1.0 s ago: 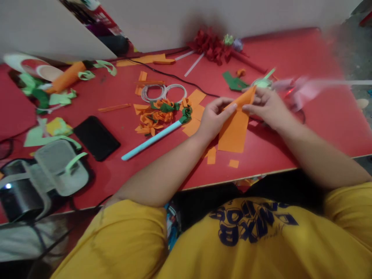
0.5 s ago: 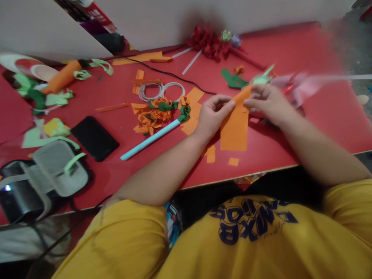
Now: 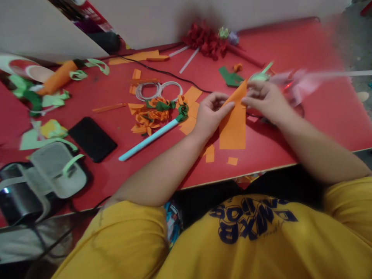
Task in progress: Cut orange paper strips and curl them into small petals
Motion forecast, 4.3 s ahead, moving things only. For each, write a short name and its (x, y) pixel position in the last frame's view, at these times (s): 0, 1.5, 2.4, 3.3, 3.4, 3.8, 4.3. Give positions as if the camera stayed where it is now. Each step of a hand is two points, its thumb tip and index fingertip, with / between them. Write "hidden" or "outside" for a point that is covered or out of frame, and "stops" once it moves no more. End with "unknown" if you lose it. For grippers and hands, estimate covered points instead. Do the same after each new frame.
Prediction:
left hand: (236, 103)/(229, 101) (234, 98)/(229, 101) (240, 106)/(234, 107) (240, 104)/(234, 106) (240, 105)/(235, 106) (241, 107)/(235, 108) (242, 110)/(235, 110)
right hand: (236, 103)/(239, 88) (237, 104)/(244, 85) (237, 91)/(242, 92) (239, 87)/(242, 89) stops

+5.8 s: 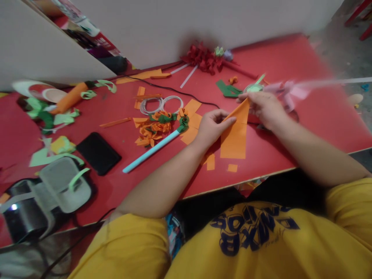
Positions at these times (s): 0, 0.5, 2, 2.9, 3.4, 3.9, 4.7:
orange paper strip: (235, 131) (234, 128) (239, 131) (237, 128) (243, 124) (238, 102) (222, 108)
left hand: (240, 120)/(231, 119) (237, 114)/(230, 116) (239, 115)/(234, 121) (229, 104)/(228, 114) (233, 108)/(225, 117) (225, 106)/(217, 111) (237, 109)/(234, 112)
right hand: (243, 83)/(241, 97) (230, 111)/(236, 108) (232, 107)/(242, 108) (228, 118)/(235, 111) (232, 120)/(239, 113) (247, 89)/(254, 84) (234, 107)/(245, 103)

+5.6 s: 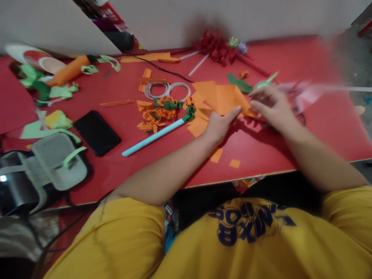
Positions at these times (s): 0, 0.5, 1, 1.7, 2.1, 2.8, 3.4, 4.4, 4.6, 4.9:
orange paper strip: (226, 99) (222, 98) (220, 99) (220, 97) (219, 96) (220, 96) (219, 94) stops
left hand: (243, 104)/(235, 111) (241, 101)/(235, 104) (238, 95)/(234, 99) (241, 101)/(232, 104) (240, 98)/(232, 104) (240, 98)/(232, 104) (237, 96)/(230, 104) (232, 92)/(227, 102) stops
right hand: (244, 105)/(247, 98) (243, 109)/(246, 105) (243, 110)/(242, 98) (244, 105)/(249, 101) (244, 105)/(250, 102) (244, 104)/(251, 103) (243, 106)/(252, 106) (243, 110)/(250, 107) (244, 110)/(250, 104) (244, 108)/(250, 103)

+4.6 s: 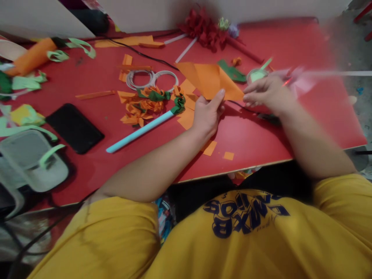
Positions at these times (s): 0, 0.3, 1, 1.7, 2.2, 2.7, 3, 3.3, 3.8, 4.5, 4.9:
orange paper strip: (210, 81) (209, 81) (219, 81) (224, 83) (230, 89) (220, 82) (210, 78) (213, 83) (215, 84) (227, 88) (231, 89)
left hand: (225, 81)/(219, 92) (226, 81)/(219, 92) (235, 89)/(227, 94) (242, 96)/(230, 98) (243, 104)/(234, 100) (239, 94)/(228, 95) (228, 86)/(220, 90) (224, 85)/(220, 90) (231, 92)/(224, 98) (242, 104)/(234, 104) (240, 105)/(237, 102)
right hand: (237, 100)/(244, 93) (237, 98)/(244, 93) (232, 99)/(242, 97) (233, 98)/(242, 98) (235, 90)/(246, 93) (239, 82)/(243, 89) (231, 104)/(242, 102) (234, 99)/(247, 99) (235, 105)/(243, 104) (238, 81)/(247, 92) (234, 96)/(246, 97)

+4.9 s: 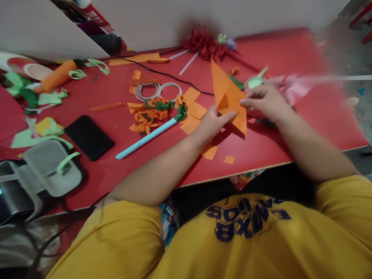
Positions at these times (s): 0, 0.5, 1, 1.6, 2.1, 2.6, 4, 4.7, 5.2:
orange paper strip: (229, 97) (236, 98) (232, 128) (237, 116) (235, 115) (235, 121) stops
green utility knife: (268, 122) (268, 122) (281, 126) (284, 128) (283, 116) hidden (248, 120) (249, 120) (260, 119)
left hand: (239, 111)/(236, 108) (238, 110)/(232, 108) (226, 135)/(228, 123) (233, 126)/(236, 112) (233, 130)/(239, 104) (231, 140)/(239, 102) (230, 140)/(239, 106) stops
right hand: (232, 103)/(244, 103) (237, 98)/(247, 103) (285, 131)/(283, 121) (286, 129)/(285, 123) (283, 122)/(289, 113) unknown

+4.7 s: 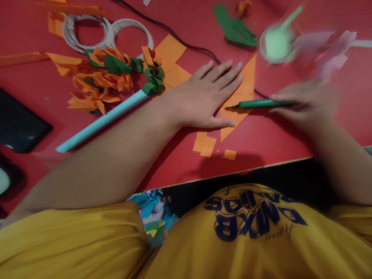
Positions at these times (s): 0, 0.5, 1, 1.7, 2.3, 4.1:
green utility knife: (266, 103) (282, 104) (316, 95) (304, 94) (291, 93) hidden
left hand: (231, 127)/(246, 78) (231, 127)/(246, 78) (232, 128)/(246, 76) (238, 118)/(250, 101) (237, 125)/(249, 102) (234, 99)/(242, 102)
right hand: (267, 110)/(265, 100) (285, 111)/(288, 100) (310, 105)/(318, 88) unknown

